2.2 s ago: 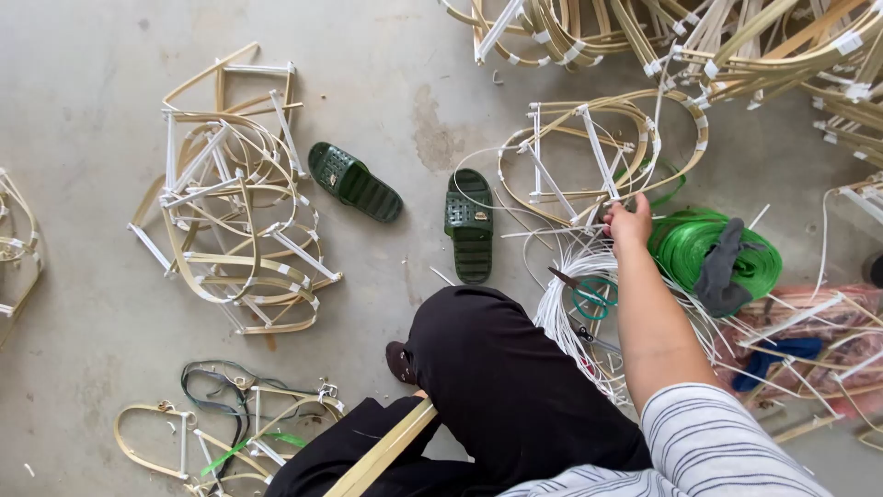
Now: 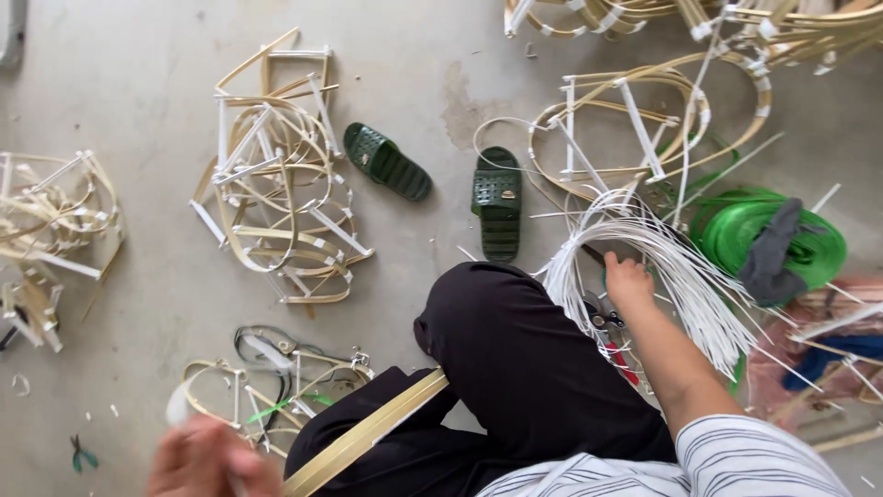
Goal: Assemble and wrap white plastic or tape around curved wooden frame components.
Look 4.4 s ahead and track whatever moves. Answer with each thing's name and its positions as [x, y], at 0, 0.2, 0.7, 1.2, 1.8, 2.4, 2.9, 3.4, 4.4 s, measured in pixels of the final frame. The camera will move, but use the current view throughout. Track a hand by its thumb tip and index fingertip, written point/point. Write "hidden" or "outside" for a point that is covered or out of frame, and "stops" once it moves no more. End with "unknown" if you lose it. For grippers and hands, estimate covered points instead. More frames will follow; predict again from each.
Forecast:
curved bamboo frame with white-wrapped crossbars: [370, 431] [370, 431] [370, 431] [370, 431] [370, 431] [370, 431] [314, 406] [343, 387] [316, 402]
white plastic strip: [179, 403] [325, 299] [374, 285] [350, 286] [447, 260] [283, 393] [621, 243] [434, 355] [414, 404]
teal-handled scissors: [599, 258] [601, 265] [519, 350] [542, 301] hidden hidden hidden hidden hidden
left hand: [233, 427]/[236, 409] [328, 383]/[326, 348] [381, 292]/[388, 290] [361, 295]/[371, 294] [390, 316]/[403, 313] [152, 485]/[153, 476] [288, 379]/[313, 352] [325, 372]/[356, 387] [323, 405]/[310, 379]
right hand: [614, 272]/[613, 264] [618, 275]/[618, 266] [510, 367]/[490, 318] [517, 294]/[513, 265] [474, 225]/[462, 217] unknown

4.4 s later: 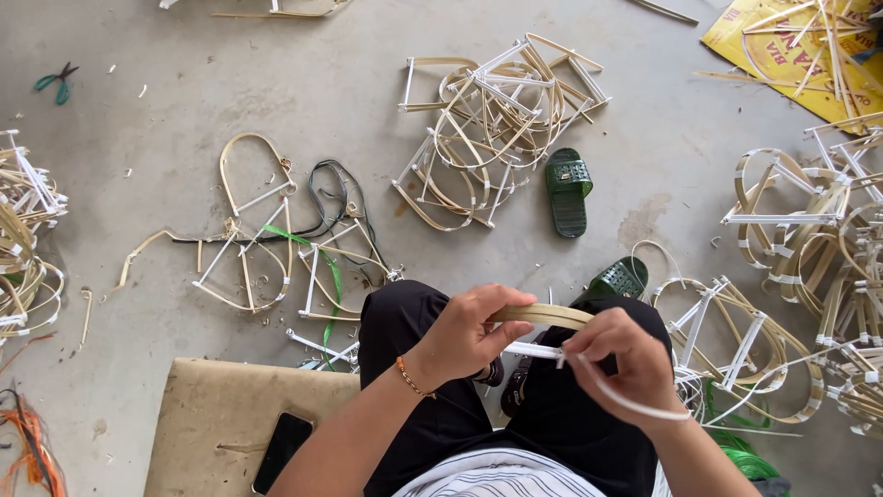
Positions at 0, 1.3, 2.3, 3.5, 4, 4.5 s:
curved bamboo frame with white-wrapped crossbars: [541, 324] [553, 335] [545, 329] [562, 341] [549, 332] [563, 335]
white plastic strip: [618, 398] [587, 428] [587, 424] [611, 313] [537, 332] [559, 417]
left hand: [530, 330]/[532, 305] [526, 321]/[521, 335] [520, 314]/[529, 310] [530, 353]/[538, 326] [523, 340]/[531, 321] [525, 341]/[541, 318]
right hand: [572, 356]/[590, 359] [532, 362]/[544, 365] [536, 357]/[538, 339] [547, 282]/[559, 292] [535, 362]/[524, 361] [537, 395]/[548, 381]

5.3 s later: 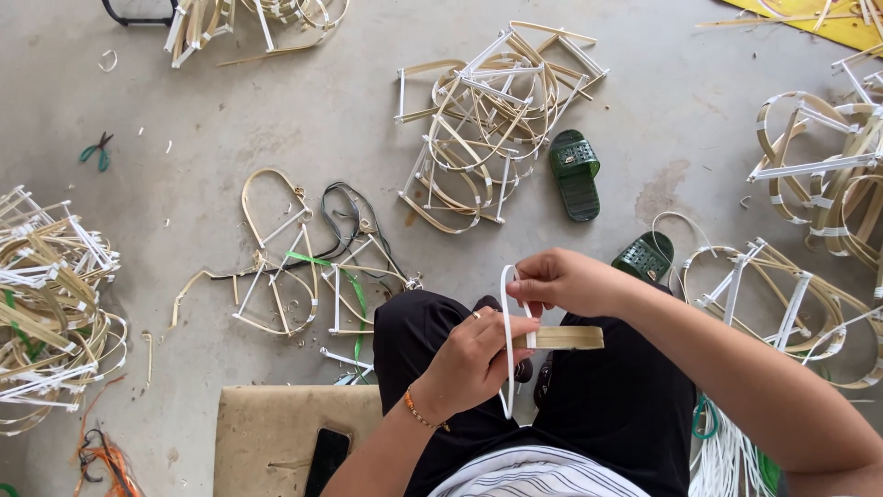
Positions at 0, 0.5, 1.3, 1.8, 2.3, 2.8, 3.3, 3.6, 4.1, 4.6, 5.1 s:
curved bamboo frame with white-wrapped crossbars: [549, 337] [523, 328] [541, 337] [531, 336] [547, 339] [531, 333] [543, 340] [539, 340] [536, 334] [527, 342] [531, 341]
white plastic strip: [508, 331] [514, 344] [569, 241] [523, 345] [567, 246] [526, 341] [586, 269] [543, 268] [551, 382] [584, 351] [510, 315]
left hand: [530, 351]/[532, 320] [510, 340]/[517, 321] [524, 354]/[533, 327] [522, 346]/[526, 328] [535, 362]/[535, 323] [521, 343]/[529, 325] [530, 368]/[531, 333] [527, 353]/[533, 327] [526, 345]/[532, 324] [526, 363]/[531, 335] [513, 355]/[509, 328]
right hand: [514, 274]/[527, 292] [548, 351]/[539, 347] [556, 249]/[552, 251] [537, 371]/[518, 369] [528, 283]/[536, 303] [552, 355]/[549, 353] [531, 297]/[542, 310] [542, 297]/[553, 308] [545, 388]/[541, 371] [531, 347]/[533, 332] [491, 295]/[504, 297]

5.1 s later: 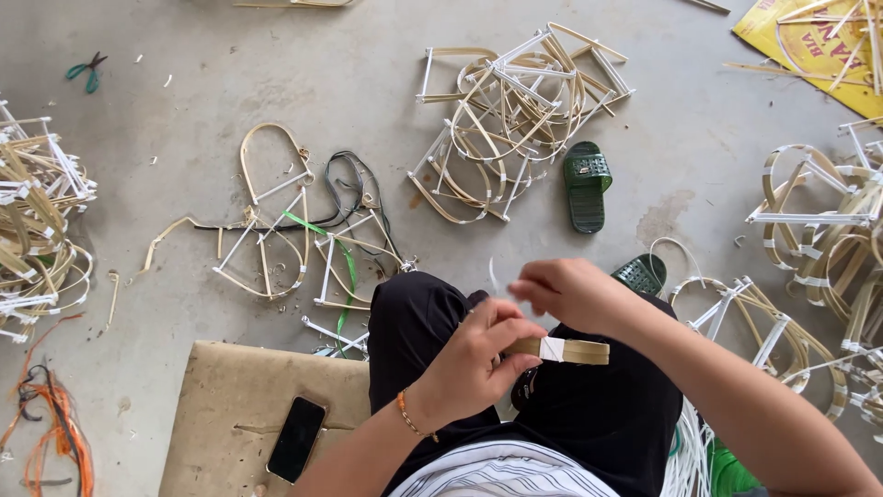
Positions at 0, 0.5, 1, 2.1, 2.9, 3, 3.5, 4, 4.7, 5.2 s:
curved bamboo frame with white-wrapped crossbars: [559, 351] [554, 343] [564, 352] [565, 344] [567, 341] [561, 342] [552, 341] [562, 336] [565, 332] [555, 327]
white plastic strip: [531, 320] [551, 395] [586, 331] [596, 415] [654, 366] [649, 368] [636, 301] [574, 278] [542, 382] [615, 298]
left hand: [536, 362]/[539, 334] [542, 355]/[562, 335] [550, 381]/[548, 344] [551, 358]/[554, 338] [586, 366]/[567, 331] [586, 369]/[563, 326] [593, 367]/[559, 324] [574, 335]/[549, 304] [554, 319]/[542, 302] [557, 344]/[535, 333]
right hand: [516, 296]/[527, 301] [541, 391]/[540, 383] [601, 318]/[597, 324] [561, 394]/[575, 376] [645, 308]/[628, 290] [612, 332]/[598, 313] [578, 319]/[578, 309] [594, 326]/[599, 298] [563, 369]/[569, 357] [591, 313]/[591, 311]

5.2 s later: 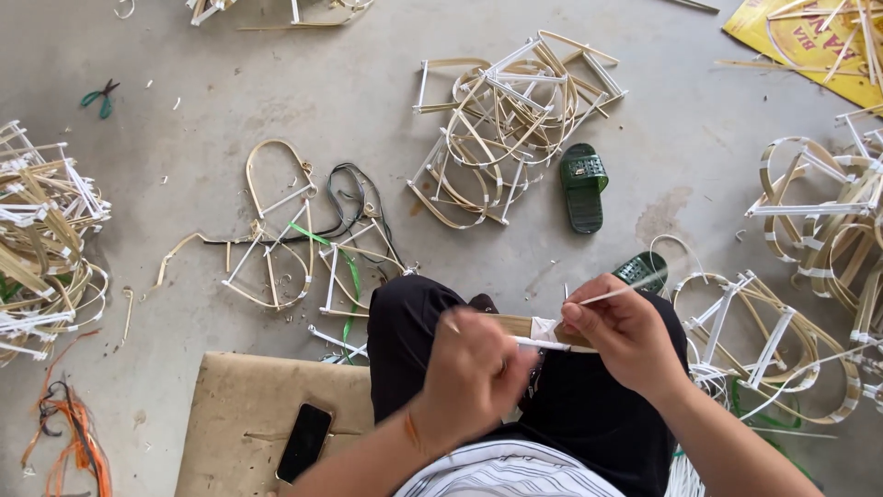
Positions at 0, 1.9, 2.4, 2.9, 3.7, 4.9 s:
curved bamboo frame with white-wrapped crossbars: [538, 333] [501, 259] [585, 311] [506, 281] [638, 348] [635, 354]
white plastic strip: [593, 300] [419, 185] [494, 259] [545, 286] [539, 340] [543, 327]
left hand: [538, 349]/[516, 340] [420, 194]/[425, 181] [502, 306]/[511, 304] [498, 322]/[509, 314] [523, 328]/[531, 324] [527, 331]/[536, 330]

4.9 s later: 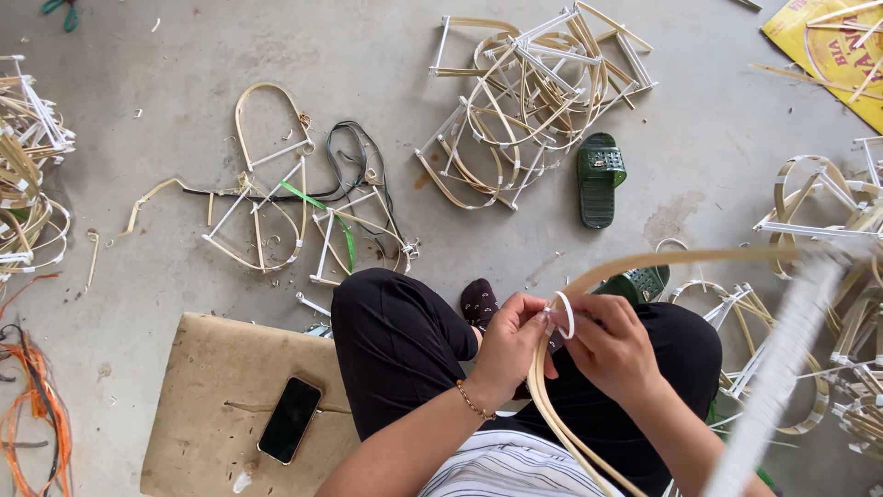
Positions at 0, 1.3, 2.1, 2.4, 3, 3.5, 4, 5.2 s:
curved bamboo frame with white-wrapped crossbars: [662, 352] [666, 377] [611, 300] [660, 368] [644, 329] [634, 326] [648, 357] [637, 361]
white plastic strip: [564, 312] [567, 328] [546, 312] [560, 302] [544, 299] [546, 309] stops
left hand: [544, 313]/[553, 313] [551, 317]/[555, 322] [540, 309]/[546, 308] [542, 302]/[543, 301] [537, 299]/[541, 301] [538, 306]/[545, 306] stops
right hand: [566, 330]/[558, 314] [574, 321]/[563, 302] [635, 289]/[625, 275] [569, 307]/[567, 298] [558, 322]/[563, 306] [557, 315]/[559, 300] [561, 313]/[565, 308] [569, 310]/[576, 300]

